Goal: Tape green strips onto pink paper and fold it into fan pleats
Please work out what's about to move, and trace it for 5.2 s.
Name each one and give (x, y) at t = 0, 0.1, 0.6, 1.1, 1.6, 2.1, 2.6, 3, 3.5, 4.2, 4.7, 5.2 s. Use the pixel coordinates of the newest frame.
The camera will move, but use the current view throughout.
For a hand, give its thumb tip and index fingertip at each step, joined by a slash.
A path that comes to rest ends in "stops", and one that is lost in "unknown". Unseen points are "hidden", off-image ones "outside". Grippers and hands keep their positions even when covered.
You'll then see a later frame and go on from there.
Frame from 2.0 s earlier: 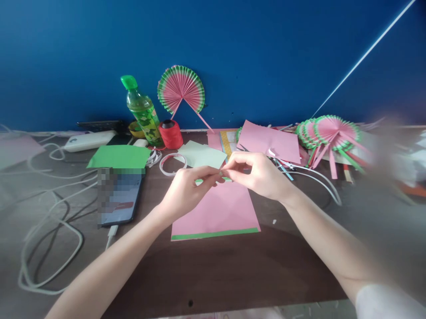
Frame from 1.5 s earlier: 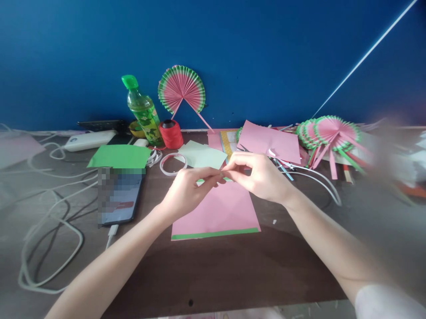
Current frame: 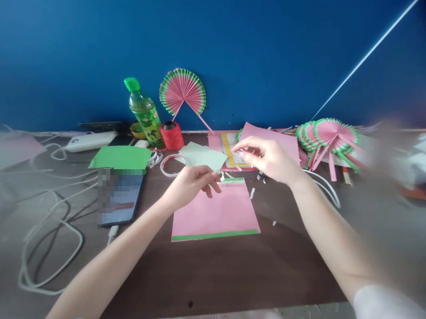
pale green paper strip: (220, 175) (222, 176) (222, 176) (219, 181) (218, 176) (221, 177) (222, 177) (222, 177) (223, 177) (222, 166) (222, 170) (222, 180)
left hand: (219, 173)/(219, 184) (223, 177)/(221, 188) (215, 177)/(215, 188) (214, 185)/(217, 191) (208, 172)/(208, 172) (216, 177)/(218, 180) (217, 178)/(221, 181) (217, 177)/(219, 182) (215, 176)/(218, 180) (177, 157)/(180, 162) (176, 153)/(181, 152) (215, 181)/(219, 180)
right hand: (240, 154)/(231, 153) (227, 173)/(218, 169) (229, 174)/(228, 176) (225, 184)/(220, 189) (227, 178)/(221, 182) (227, 180)/(221, 183) (228, 180)/(222, 184) (229, 179)/(223, 183) (231, 178)/(226, 183) (235, 169)/(230, 172) (232, 173)/(228, 176) (228, 182)/(224, 186)

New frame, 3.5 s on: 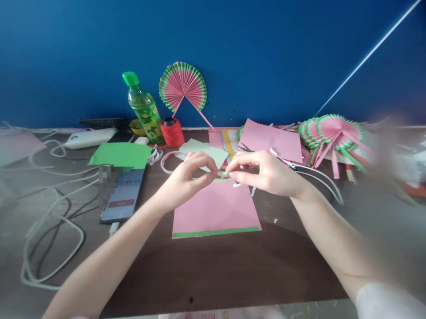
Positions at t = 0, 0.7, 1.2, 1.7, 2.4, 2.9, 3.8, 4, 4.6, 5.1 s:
pale green paper strip: (223, 175) (222, 164) (222, 167) (222, 177) (220, 180) (222, 179) (219, 177) (219, 176) (220, 186) (218, 195)
left hand: (215, 174)/(218, 178) (177, 154)/(179, 159) (175, 150)/(181, 149) (215, 179)/(219, 178) (214, 183)/(215, 183) (220, 180)/(217, 183) (200, 178)/(200, 182) (199, 177)/(201, 179) (197, 194)/(202, 188) (194, 202)/(200, 197)
right hand: (231, 175)/(226, 181) (236, 167)/(231, 169) (233, 171)/(229, 174) (228, 179)/(224, 184) (223, 183)/(220, 186) (227, 182)/(221, 187) (240, 177)/(239, 179) (243, 177)/(241, 178) (245, 188)/(239, 184) (247, 189)/(244, 186)

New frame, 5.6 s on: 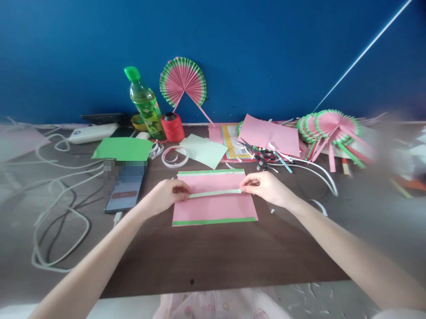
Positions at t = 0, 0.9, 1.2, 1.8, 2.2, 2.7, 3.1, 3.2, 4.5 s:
pink paper sheet with green edges: (214, 198) (216, 190) stops
pale green paper strip: (214, 192) (215, 198) (215, 205) (218, 202) (219, 207) stops
left hand: (190, 196)/(191, 195) (186, 200)/(187, 202) (185, 205)/(181, 208) (189, 200)/(188, 205) (192, 207)/(188, 211) (194, 209)/(187, 212) stops
right hand: (241, 189)/(241, 190) (245, 197)/(245, 197) (246, 205)/(243, 202) (250, 201)/(252, 202) (249, 205)/(252, 207) stops

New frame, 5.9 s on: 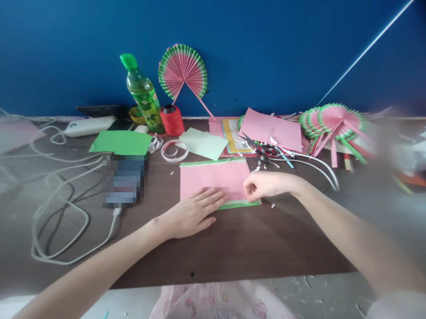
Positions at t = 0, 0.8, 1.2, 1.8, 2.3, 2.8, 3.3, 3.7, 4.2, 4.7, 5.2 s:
black and red scissors: (262, 149) (262, 149) (262, 149) (262, 149) (262, 149) (262, 149) (262, 149) (269, 144) (273, 147) (268, 146) (264, 146)
right hand: (252, 201)/(255, 201) (248, 200)/(254, 201) (248, 199)/(255, 195) (251, 202)/(260, 194) (246, 201)/(259, 192) (236, 155)/(236, 156) (237, 154)/(231, 150) (240, 149)/(235, 141) (243, 147)/(236, 146) (250, 129)/(250, 132) (267, 143)/(257, 142)

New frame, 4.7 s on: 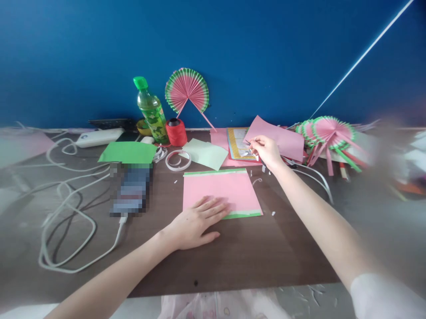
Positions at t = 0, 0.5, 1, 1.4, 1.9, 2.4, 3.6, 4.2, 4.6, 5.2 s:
pink paper sheet with green edges: (220, 194) (216, 195) (212, 202) (212, 202) (213, 215) (227, 215) (228, 214) (229, 217) (226, 205) (218, 162)
pale green paper strip: (233, 213) (232, 212) (220, 218) (221, 218) (231, 231) (252, 225) (252, 219) (252, 217) (248, 208) hidden
pale green paper sheet: (205, 154) (205, 154) (205, 154) (206, 146) (193, 148) stops
left hand: (217, 234)/(234, 210) (219, 237)/(233, 211) (213, 202)/(219, 196) (208, 162)/(216, 161) (211, 188)/(216, 179) (210, 185)/(214, 182) (204, 185)/(208, 174) (203, 187)/(209, 171) (202, 171)/(206, 171) (197, 191)/(203, 189)
right hand: (249, 141)/(250, 143) (266, 153)/(256, 152) (283, 163)/(278, 164) (262, 168)/(255, 171) (240, 187)/(237, 182) (238, 178)/(238, 176) (244, 176)/(242, 177) (241, 185)/(235, 174) (246, 168)/(243, 169) (246, 185)/(241, 185)

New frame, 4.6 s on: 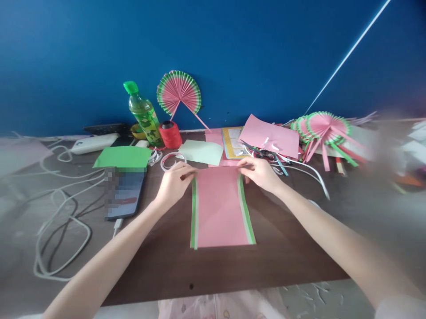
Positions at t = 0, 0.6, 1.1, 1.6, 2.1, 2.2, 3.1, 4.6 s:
pink paper sheet with green edges: (220, 206) (212, 163) (213, 165) (214, 167) stops
left hand: (194, 172)/(199, 172) (190, 193)/(197, 190) (198, 184)/(198, 186) (196, 188)/(193, 191) stops
right hand: (239, 167)/(237, 168) (240, 185)/(235, 185) (233, 178)/(235, 178) (232, 186)/(239, 183) (231, 186)/(240, 186) (231, 186)/(240, 186) (235, 191)/(240, 184) (236, 185)/(243, 185)

